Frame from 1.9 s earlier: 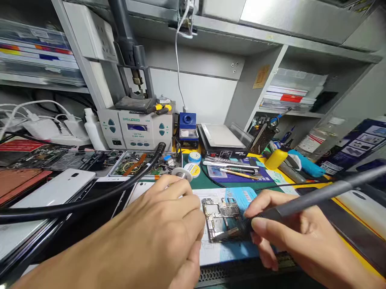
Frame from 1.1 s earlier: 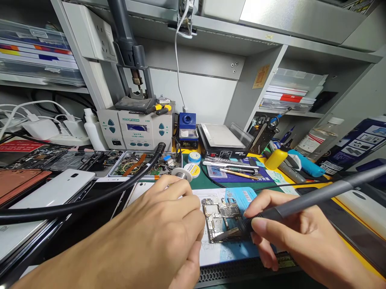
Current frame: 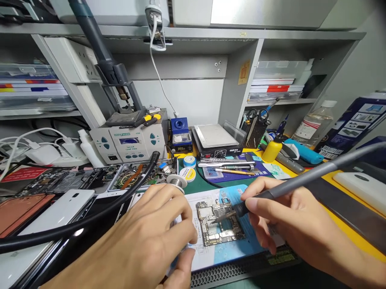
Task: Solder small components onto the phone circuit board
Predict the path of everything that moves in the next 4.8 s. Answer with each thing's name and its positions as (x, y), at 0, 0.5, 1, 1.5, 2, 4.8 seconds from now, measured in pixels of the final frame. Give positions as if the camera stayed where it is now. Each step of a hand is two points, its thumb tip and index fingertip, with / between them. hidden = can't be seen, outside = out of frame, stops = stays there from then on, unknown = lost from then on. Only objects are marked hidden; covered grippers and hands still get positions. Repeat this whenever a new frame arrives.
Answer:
grey soldering iron: (265, 197) (275, 191) (278, 192) (276, 192) (278, 191) (291, 178)
left hand: (183, 240)/(192, 253) (185, 229)/(199, 245) (182, 228)/(198, 247) (185, 227)/(199, 250) (183, 225)/(199, 243) (188, 228)/(181, 234)
right hand: (244, 199)/(248, 208) (249, 198)/(254, 211) (251, 200)/(260, 214) (251, 201)/(258, 216) (251, 196)/(260, 213) (262, 183)/(270, 197)

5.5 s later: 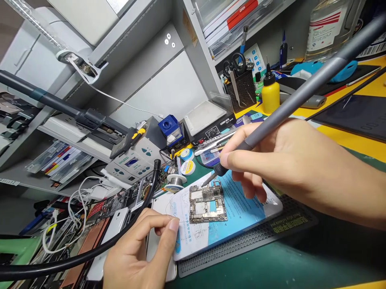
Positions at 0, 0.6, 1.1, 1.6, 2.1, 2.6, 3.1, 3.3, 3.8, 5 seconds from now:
grey soldering iron: (253, 139) (255, 137) (259, 130) (250, 128) (226, 128) (164, 105) (158, 113) (161, 118) (163, 125) (161, 126)
right hand: (224, 158)/(242, 175) (228, 157)/(234, 165) (225, 153)/(234, 162) (223, 143)/(236, 152) (207, 127)/(210, 133) (149, 117)/(154, 112) (150, 126)/(153, 120) (151, 129)/(154, 124) (158, 137)/(162, 132) (253, 60)/(257, 53)

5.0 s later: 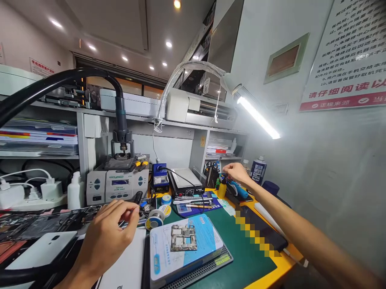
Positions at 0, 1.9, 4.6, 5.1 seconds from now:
left hand: (136, 209)/(137, 215) (169, 238)/(170, 245) (172, 233)/(170, 242) (173, 228)/(169, 240)

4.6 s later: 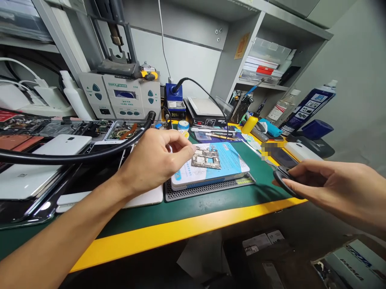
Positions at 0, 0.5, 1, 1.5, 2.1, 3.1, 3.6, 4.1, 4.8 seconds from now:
left hand: (196, 148)/(194, 157) (198, 143)/(192, 155) (196, 139)/(189, 153) (193, 139)/(189, 151) (191, 136)/(186, 149) (195, 138)/(193, 149) (198, 135)/(190, 151) (196, 134)/(187, 153) (193, 132)/(185, 151)

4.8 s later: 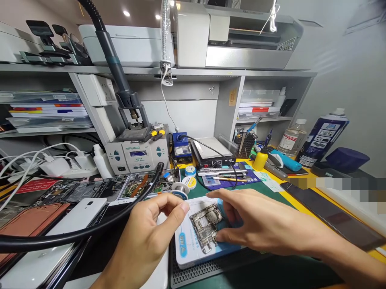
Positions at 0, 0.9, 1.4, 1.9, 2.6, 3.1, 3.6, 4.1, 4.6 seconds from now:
grey soldering iron: (183, 137) (183, 137) (183, 137) (183, 137) (189, 133) (228, 148) (240, 174) (236, 190) (231, 197)
left hand: (192, 203)/(187, 219) (197, 198)/(197, 209) (196, 196)/(198, 202) (184, 186)/(185, 195) (179, 187)/(181, 196) (176, 186)/(177, 193) (185, 187)/(183, 196) (188, 195)/(186, 203) (186, 198)/(185, 203)
right hand: (222, 236)/(211, 204) (199, 207)/(199, 211) (198, 211)/(199, 220) (198, 164)/(197, 163) (180, 131)/(182, 128) (242, 132)/(235, 137) (244, 161)/(252, 172) (236, 178)/(238, 190) (232, 189)/(234, 189)

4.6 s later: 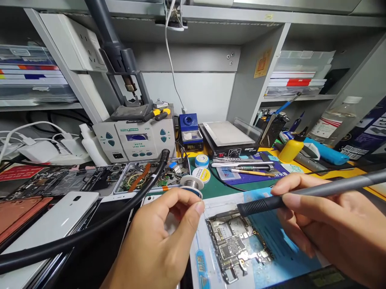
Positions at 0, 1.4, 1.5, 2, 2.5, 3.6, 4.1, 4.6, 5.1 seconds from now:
grey soldering iron: (271, 204) (272, 213) (272, 214) (270, 205) (269, 204) hidden hidden hidden (271, 215)
left hand: (206, 204)/(201, 208) (204, 206)/(202, 210) (203, 204)/(201, 211) (202, 202)/(204, 206) (201, 202)/(202, 208) (201, 202)/(203, 213) stops

